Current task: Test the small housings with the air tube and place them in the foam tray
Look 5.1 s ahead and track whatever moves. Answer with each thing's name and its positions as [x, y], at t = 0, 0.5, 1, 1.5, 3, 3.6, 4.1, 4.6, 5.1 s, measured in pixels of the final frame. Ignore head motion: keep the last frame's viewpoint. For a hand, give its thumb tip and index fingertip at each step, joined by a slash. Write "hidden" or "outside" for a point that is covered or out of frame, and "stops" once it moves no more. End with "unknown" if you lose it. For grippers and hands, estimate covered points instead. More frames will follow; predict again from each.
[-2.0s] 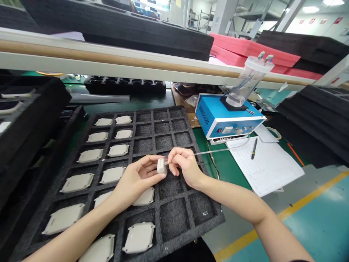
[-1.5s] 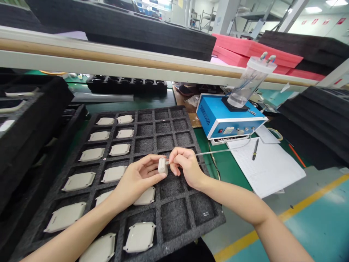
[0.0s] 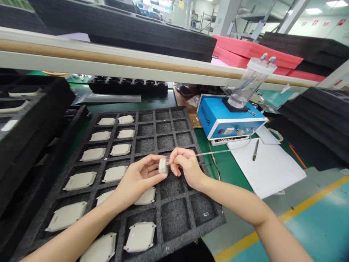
beige watch housing: [163, 166] [163, 166] [162, 166] [161, 167] [161, 168] [161, 168] [160, 169] [153, 163] [155, 162]
thin clear air tube: [215, 152] [215, 152] [215, 152] [214, 153] [215, 154] [214, 154] [214, 154] [218, 160] [218, 160]
left hand: [169, 174]/[166, 161] [169, 174]/[167, 161] [169, 174]/[166, 161] [168, 175]/[166, 161] [167, 177]/[165, 162] [167, 177]/[165, 162] [166, 178]/[165, 161] [153, 159]/[158, 157] [155, 162]/[157, 156]
right hand: [174, 161]/[172, 164] [174, 161]/[172, 164] [174, 161]/[172, 164] [173, 162]/[171, 165] [172, 162]/[170, 166] [172, 162]/[171, 166] [172, 161]/[172, 164] [164, 159]/[162, 156] [162, 162]/[161, 163]

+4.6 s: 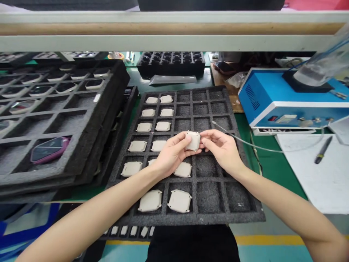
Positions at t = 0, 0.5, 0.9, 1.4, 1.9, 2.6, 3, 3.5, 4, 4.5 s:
beige watch housing: [193, 141] [194, 141] [196, 143] [192, 140] [179, 135] [177, 166] [165, 153] [155, 161] [155, 170] [158, 175]
beige watch housing: [183, 170] [183, 170] [183, 170] [183, 170] [183, 170] [183, 170] [184, 157] [183, 154] [184, 158] [185, 154]
left hand: [193, 137]/[197, 137] [195, 141]/[196, 136] [201, 148]/[195, 142] [195, 141]/[191, 138] [180, 136]/[178, 133] [176, 178]/[175, 173] [181, 166]/[171, 161] [180, 164]/[162, 163] [182, 173]/[163, 172] [180, 169]/[161, 177]
right hand: [203, 139]/[201, 136] [201, 142]/[199, 143] [204, 143]/[202, 144] [200, 139]/[199, 140] [206, 126]/[204, 128] [201, 154]/[198, 154] [197, 164]/[194, 165] [186, 165]/[182, 160] [190, 169]/[184, 164] [195, 158]/[188, 158]

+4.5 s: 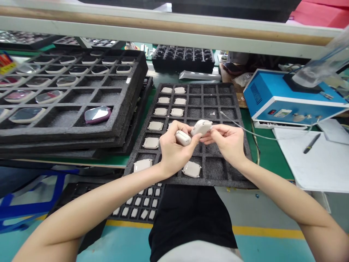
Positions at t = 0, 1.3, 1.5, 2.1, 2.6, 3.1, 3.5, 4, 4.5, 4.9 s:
beige watch housing: [183, 138] [194, 143] stops
beige watch housing: [201, 128] [202, 119] [203, 120] [203, 121] [204, 122] [205, 123] [199, 120] [201, 116] [206, 122] [208, 122]
thin clear air tube: [263, 137] [263, 137] [263, 137] [263, 137] [263, 137] [263, 137] [263, 137] [274, 117] [260, 121] [246, 120]
left hand: [200, 135]/[186, 138] [205, 116]/[204, 117] [206, 116]/[205, 117] [205, 117]/[205, 117] [206, 119]/[206, 119] [207, 121]/[209, 121] [198, 115]/[205, 116] [202, 113]/[204, 108] [209, 121]/[211, 113] [210, 124]/[213, 114]
right hand: [209, 130]/[203, 131] [212, 124]/[210, 126] [213, 125]/[211, 127] [211, 121]/[211, 125] [210, 121]/[211, 125] [210, 121]/[210, 126] [253, 135]/[250, 142] [248, 106]/[241, 107] [231, 117]/[231, 119] [228, 121]/[228, 120]

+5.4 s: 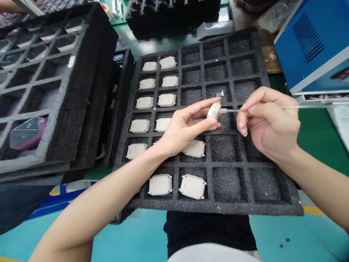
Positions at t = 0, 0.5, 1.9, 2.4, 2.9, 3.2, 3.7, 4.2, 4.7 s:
beige watch housing: [214, 114] [213, 114] [231, 109] [231, 112] [228, 113] stops
thin clear air tube: [292, 107] [292, 108] [309, 108] [312, 109] [308, 108] [306, 108] [304, 109] [301, 109] [298, 110]
right hand: [250, 110]/[249, 111] [246, 101]/[250, 113] [249, 104]/[248, 108] [247, 107]/[245, 109] stops

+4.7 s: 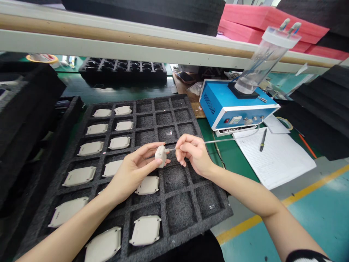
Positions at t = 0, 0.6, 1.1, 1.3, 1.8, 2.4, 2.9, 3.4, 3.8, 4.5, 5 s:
beige watch housing: [148, 185] [148, 185] [148, 185] [148, 185] [148, 185] [148, 185] [148, 185] [150, 188] [151, 155] [156, 160] [156, 160]
beige watch housing: [161, 156] [161, 155] [160, 156] [151, 153] [158, 156] [162, 157] [147, 136] [144, 138] stops
thin clear air tube: [216, 141] [216, 141] [216, 141] [224, 144] [231, 153] stops
tiny SIM tray plug: hidden hidden hidden hidden hidden hidden [175, 146] [170, 153] [169, 156] stops
left hand: [164, 159]/[165, 146] [164, 159]/[165, 146] [163, 157]/[164, 145] [153, 149]/[158, 142] [157, 156]/[161, 152] [164, 161]/[163, 156] [147, 137]/[143, 131] [145, 195]/[152, 182] [153, 158]/[157, 154] [160, 162]/[164, 157] [159, 162]/[163, 157]
right hand: [179, 147]/[178, 149] [179, 147]/[178, 149] [179, 146]/[179, 147] [185, 131]/[183, 126] [165, 153]/[167, 153] [171, 155]/[171, 158] [175, 146]/[173, 148] [170, 153]/[172, 155] [169, 155]/[170, 157] [168, 158]/[170, 159] [169, 160]/[171, 161]

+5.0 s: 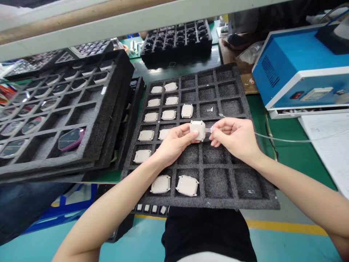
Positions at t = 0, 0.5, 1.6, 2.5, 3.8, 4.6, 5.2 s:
beige watch housing: [198, 130] [198, 132] [190, 155] stops
beige watch housing: [187, 111] [187, 111] [187, 111] [192, 105] [195, 112] [196, 114] [200, 119]
left hand: [201, 132]/[205, 129] [199, 133]/[203, 131] [186, 149]/[189, 151] [191, 108]/[191, 110] [197, 115]/[195, 110] [198, 117]/[198, 112] [198, 122]/[204, 114]
right hand: [210, 132]/[212, 134] [204, 133]/[209, 135] [211, 110]/[214, 109] [208, 113]/[213, 103] [206, 110]/[210, 111] [204, 113]/[209, 115] [204, 119]/[209, 114]

